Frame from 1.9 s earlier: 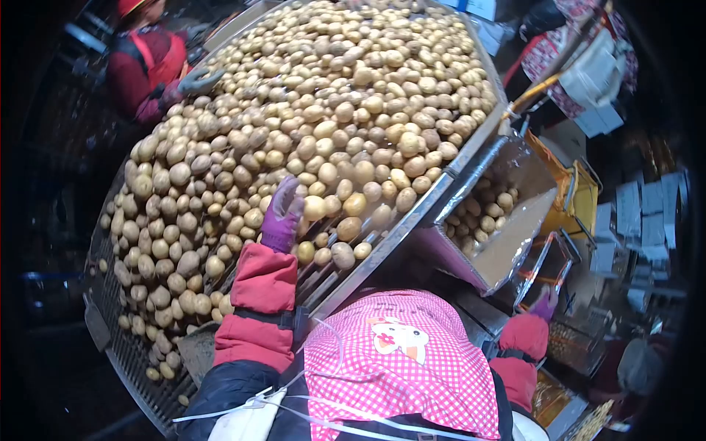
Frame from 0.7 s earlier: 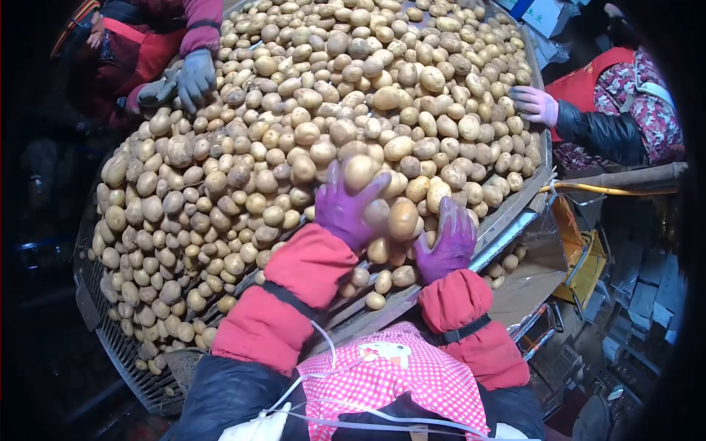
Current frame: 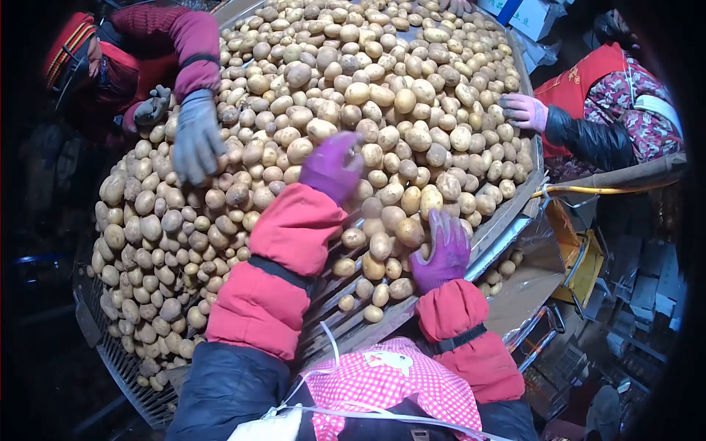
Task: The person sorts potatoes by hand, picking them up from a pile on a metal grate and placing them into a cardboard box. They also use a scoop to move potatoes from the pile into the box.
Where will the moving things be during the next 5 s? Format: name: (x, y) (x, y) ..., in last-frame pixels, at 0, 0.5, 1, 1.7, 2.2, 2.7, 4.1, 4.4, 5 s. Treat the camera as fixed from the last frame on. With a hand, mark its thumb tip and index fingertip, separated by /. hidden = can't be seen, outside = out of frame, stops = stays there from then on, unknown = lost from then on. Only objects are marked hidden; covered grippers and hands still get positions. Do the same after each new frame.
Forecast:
handful of small potatoes: hidden hidden hidden hidden hidden hidden (315, 357) (310, 355) (300, 350)
left hand: (358, 154)/(357, 130) (386, 169)/(387, 142) (385, 184)/(388, 155) (398, 169)/(414, 147) (310, 257)/(310, 227) (315, 373)/(311, 356) (242, 321)/(239, 311) (286, 363)/(278, 343) (224, 296)/(217, 284)
right hand: (418, 253)/(434, 210) (419, 251)/(433, 210) (417, 252)/(432, 209) (419, 251)/(429, 212) (417, 249)/(435, 215) (323, 339)/(305, 326) (318, 340)/(307, 332) (306, 339)/(293, 333) (312, 340)/(297, 339)

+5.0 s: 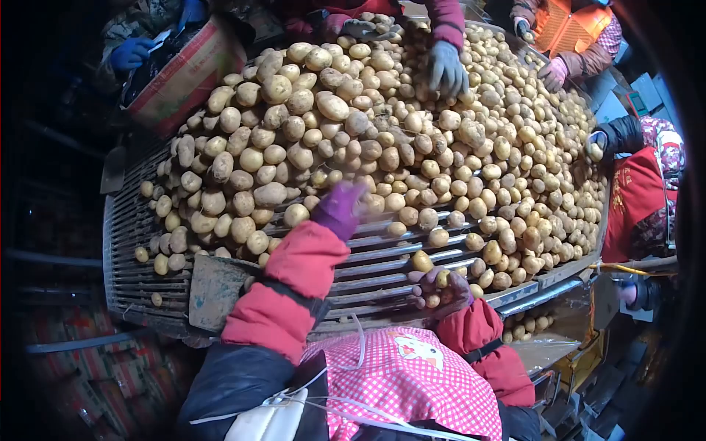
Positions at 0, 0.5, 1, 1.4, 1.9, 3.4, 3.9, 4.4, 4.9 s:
handful of small potatoes: (432, 287) (430, 291) (461, 304) (494, 334) (508, 372) hidden hidden hidden hidden
left hand: (370, 208)/(369, 194) (423, 286)/(434, 258) (446, 286)/(454, 266) (483, 316)/(495, 294) (512, 361)/(525, 347) (327, 243)/(309, 211) (398, 254)/(391, 223) (400, 179)/(394, 129) (416, 166)/(407, 126)
right hand: (457, 278)/(433, 275) (443, 281)/(417, 263) (477, 305)/(463, 283) (514, 335)/(503, 313) (523, 377)/(517, 355) (477, 282)/(484, 267) (468, 269)/(475, 253) (471, 267)/(481, 250) (471, 140)/(468, 120)

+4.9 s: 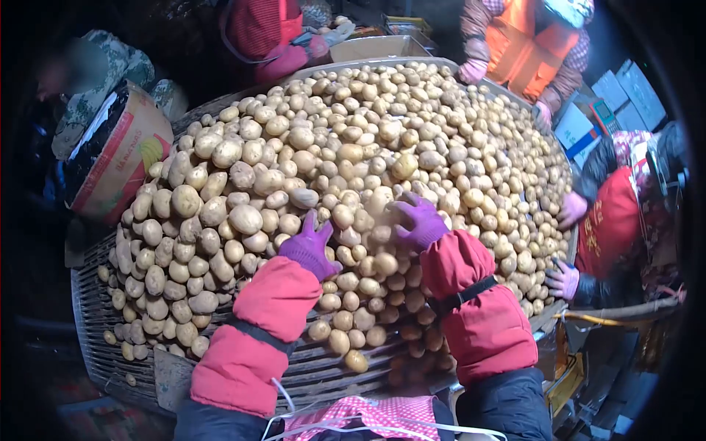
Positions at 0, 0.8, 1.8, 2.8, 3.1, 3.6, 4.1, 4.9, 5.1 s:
bunch of large potatoes: hidden (458, 238) (460, 419) outside outside hidden hidden hidden hidden
oval brown potato: hidden hidden hidden hidden hidden (491, 318) (519, 381) (511, 400) (512, 415)
left hand: (337, 269)/(327, 221) (339, 265)/(330, 222) (451, 290)/(459, 252) (468, 417)/(476, 398) (445, 399)/(451, 378) (316, 349)/(305, 321) (358, 359)/(351, 318) (355, 361)/(352, 324) (356, 367)/(355, 334)
right hand: (399, 231)/(396, 206) (443, 244)/(456, 204) (475, 420)/(467, 394) outside outside (472, 337)/(492, 314) (533, 383)/(531, 365) (525, 394)/(519, 389) (519, 410)/(508, 409)

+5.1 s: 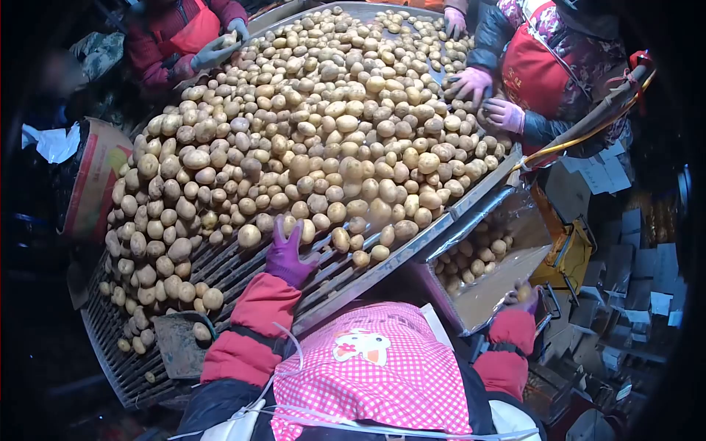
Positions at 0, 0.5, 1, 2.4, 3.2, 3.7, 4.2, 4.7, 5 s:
left hand: (317, 257)/(301, 220) (356, 265)/(353, 231) (209, 254)/(191, 238) (253, 197)/(245, 172) (259, 205)/(255, 183) (244, 221)/(243, 198) (228, 232)/(223, 222) (222, 246)/(218, 236) (252, 258)/(251, 249)
right hand: (527, 284)/(516, 286) (526, 272)/(523, 259) (256, 213)/(243, 199) (319, 216)/(319, 206) (294, 201)/(287, 183) (278, 207)/(271, 193) (257, 195)/(263, 187) (258, 200)/(257, 187) (246, 207)/(246, 201)

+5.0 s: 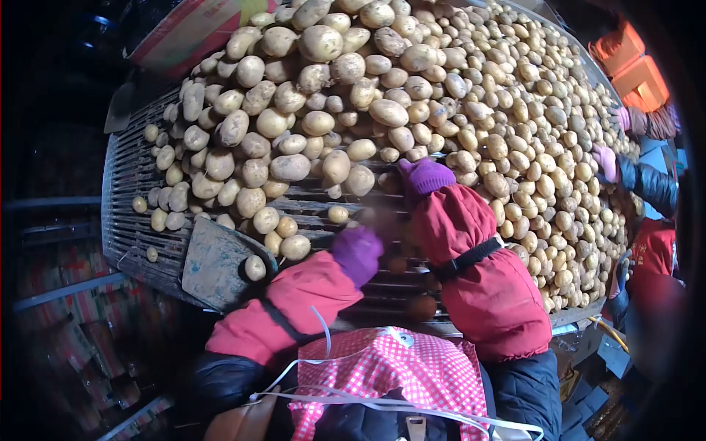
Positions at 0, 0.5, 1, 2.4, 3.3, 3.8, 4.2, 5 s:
few tiny potatoes: hidden (486, 250) (455, 293) hidden hidden hidden hidden hidden
tan potato: hidden hidden hidden hidden hidden (519, 262) (543, 352) hidden
large yellow potato: hidden hidden hidden hidden (428, 233) (428, 233) (428, 233) (418, 246)
left hand: (381, 246)/(386, 235) (396, 244)/(397, 229) (415, 264)/(427, 235) (497, 282)/(517, 255) (467, 292)/(479, 269) (392, 244)/(397, 207) (415, 256)/(426, 218) (422, 273)/(422, 227)
right hand: (404, 178)/(405, 168) (497, 242)/(488, 227) (475, 301)/(465, 270) (563, 402)/(567, 384) (444, 433)/(444, 429) (502, 289)/(522, 252) (546, 352)/(550, 341) (414, 317)/(421, 295)

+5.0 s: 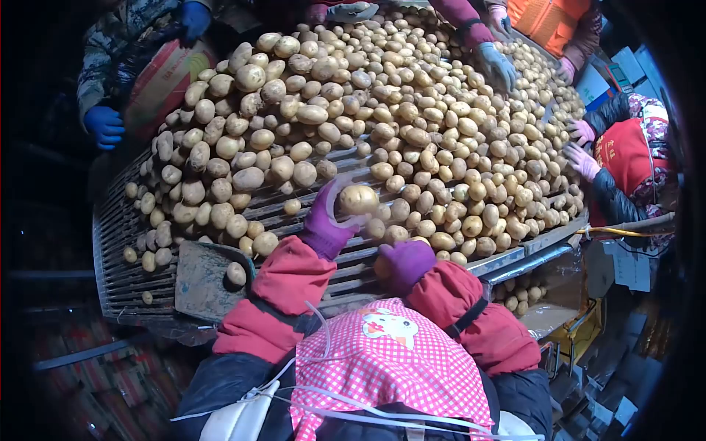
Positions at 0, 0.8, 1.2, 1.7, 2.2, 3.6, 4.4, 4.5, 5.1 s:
large yellow potato: (359, 200) (536, 362) hidden hidden hidden hidden hidden hidden hidden
round tan potato: (384, 267) (546, 375) hidden hidden hidden hidden hidden hidden hidden
left hand: (368, 219)/(350, 176) (478, 275)/(486, 243) (432, 246)/(436, 210) (412, 267)/(421, 225) (488, 231)/(497, 210) (221, 307)/(198, 304) (229, 300)/(206, 295) (230, 299)/(206, 294) (247, 289)/(222, 280)
right hand: (384, 272)/(384, 251) (550, 382)/(550, 363) (543, 325)/(545, 321) (478, 237)/(505, 206) (514, 199)/(534, 179) (489, 178)/(492, 157) (488, 175)/(495, 152) (486, 169)/(492, 145) (461, 149)/(468, 131)

